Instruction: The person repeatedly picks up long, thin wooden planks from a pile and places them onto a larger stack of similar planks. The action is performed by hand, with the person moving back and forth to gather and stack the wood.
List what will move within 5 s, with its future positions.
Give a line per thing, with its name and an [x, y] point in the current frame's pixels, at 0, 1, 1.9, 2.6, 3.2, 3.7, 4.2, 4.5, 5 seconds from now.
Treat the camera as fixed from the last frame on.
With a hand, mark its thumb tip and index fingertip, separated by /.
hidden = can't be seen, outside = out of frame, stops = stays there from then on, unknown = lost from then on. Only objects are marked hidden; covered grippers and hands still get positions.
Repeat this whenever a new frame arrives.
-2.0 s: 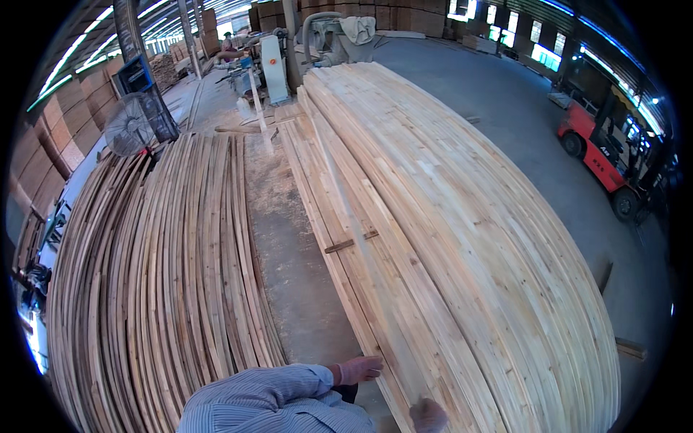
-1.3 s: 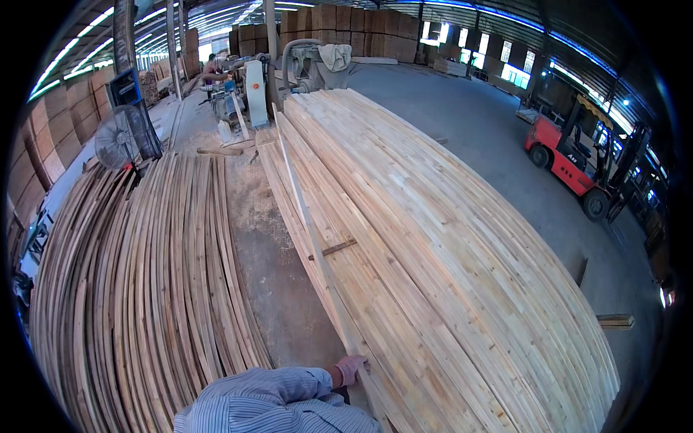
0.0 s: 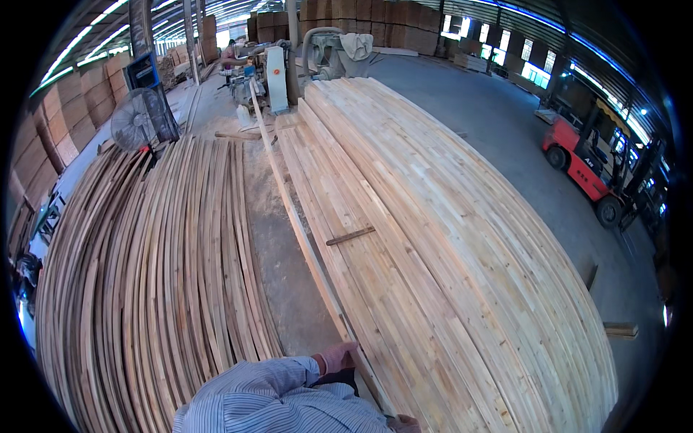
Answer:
long thin pale wooden plank: [302, 236] [315, 255] [305, 208] [381, 262] [312, 216] [303, 140] stops
long thin pale wooden plank: hidden hidden hidden hidden [428, 279] [421, 275] [395, 258] [376, 245] [347, 233]
left hand: [356, 345]/[361, 347] [337, 314]/[348, 332] [320, 247]/[340, 258] [385, 368]/[391, 378] [314, 262]/[320, 270] [295, 302]/[302, 313] [330, 317]/[336, 324] [358, 329]/[363, 338] [365, 318]/[382, 332]
right hand: [390, 418]/[393, 420] outside outside [390, 380]/[402, 381] [449, 374]/[463, 371] [469, 356]/[471, 355] [441, 378]/[443, 379] [426, 397]/[426, 402] outside

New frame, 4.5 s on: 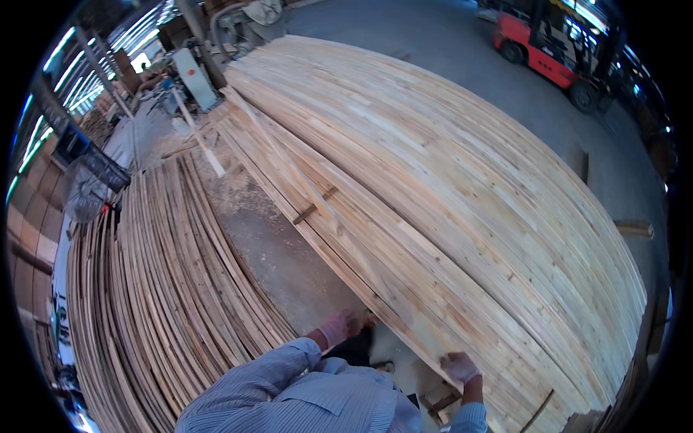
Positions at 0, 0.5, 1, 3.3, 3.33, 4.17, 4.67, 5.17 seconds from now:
long thin pale wooden plank: [330, 216] [296, 215] [280, 222] [253, 246] [252, 247] [251, 215] [296, 262] [263, 224]
left hand: [349, 307]/[357, 314] [352, 294]/[374, 302] [337, 304]/[364, 309] [327, 304]/[340, 311] [327, 305]/[340, 312] [293, 258]/[306, 259] [374, 344]/[384, 344] [302, 272]/[306, 267]
right hand: [441, 360]/[444, 362] [445, 421]/[453, 411] [420, 384]/[425, 373] [456, 425]/[456, 420] [461, 427]/[461, 422] [470, 421]/[474, 423] [396, 361]/[406, 364] [451, 328]/[461, 326]

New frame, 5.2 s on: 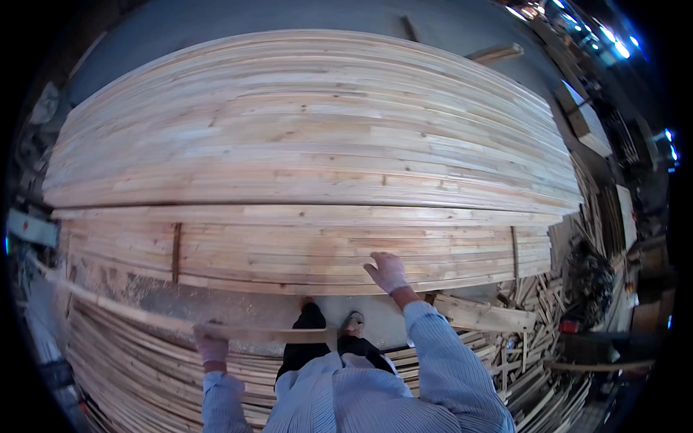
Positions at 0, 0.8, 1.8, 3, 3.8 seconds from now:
long thin pale wooden plank: [152, 318] [105, 298] [105, 298] hidden hidden
long thin pale wooden plank: [292, 212] [309, 212] [166, 303] [147, 334] [152, 349]
left hand: [209, 328]/[209, 321] [239, 356]/[240, 352] [291, 313]/[298, 315] [262, 319]/[264, 320] [280, 325]/[289, 316]
right hand: [364, 266]/[372, 255] [357, 211]/[358, 210] [377, 341]/[377, 335] [421, 341]/[421, 332] [359, 348]/[355, 333]

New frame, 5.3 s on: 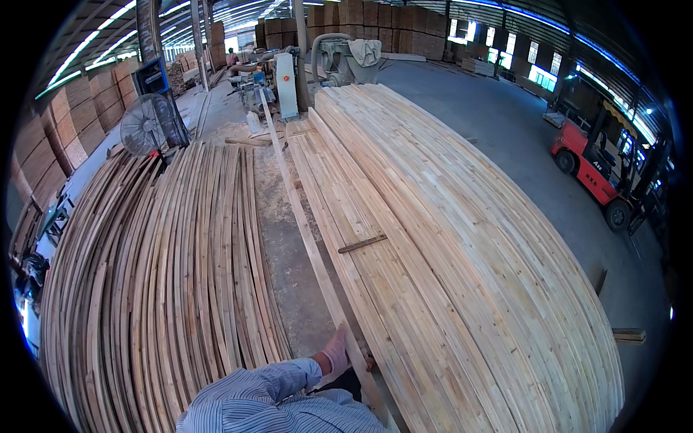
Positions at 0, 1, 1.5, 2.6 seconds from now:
long thin pale wooden plank: [307, 238] [354, 248] [331, 237] [326, 164]
left hand: [341, 321]/[357, 333] [380, 372]/[384, 376] [334, 279]/[339, 285] [331, 322]/[333, 326]
right hand: outside [395, 381]/[401, 387] [434, 388]/[437, 390] [455, 367]/[455, 368]

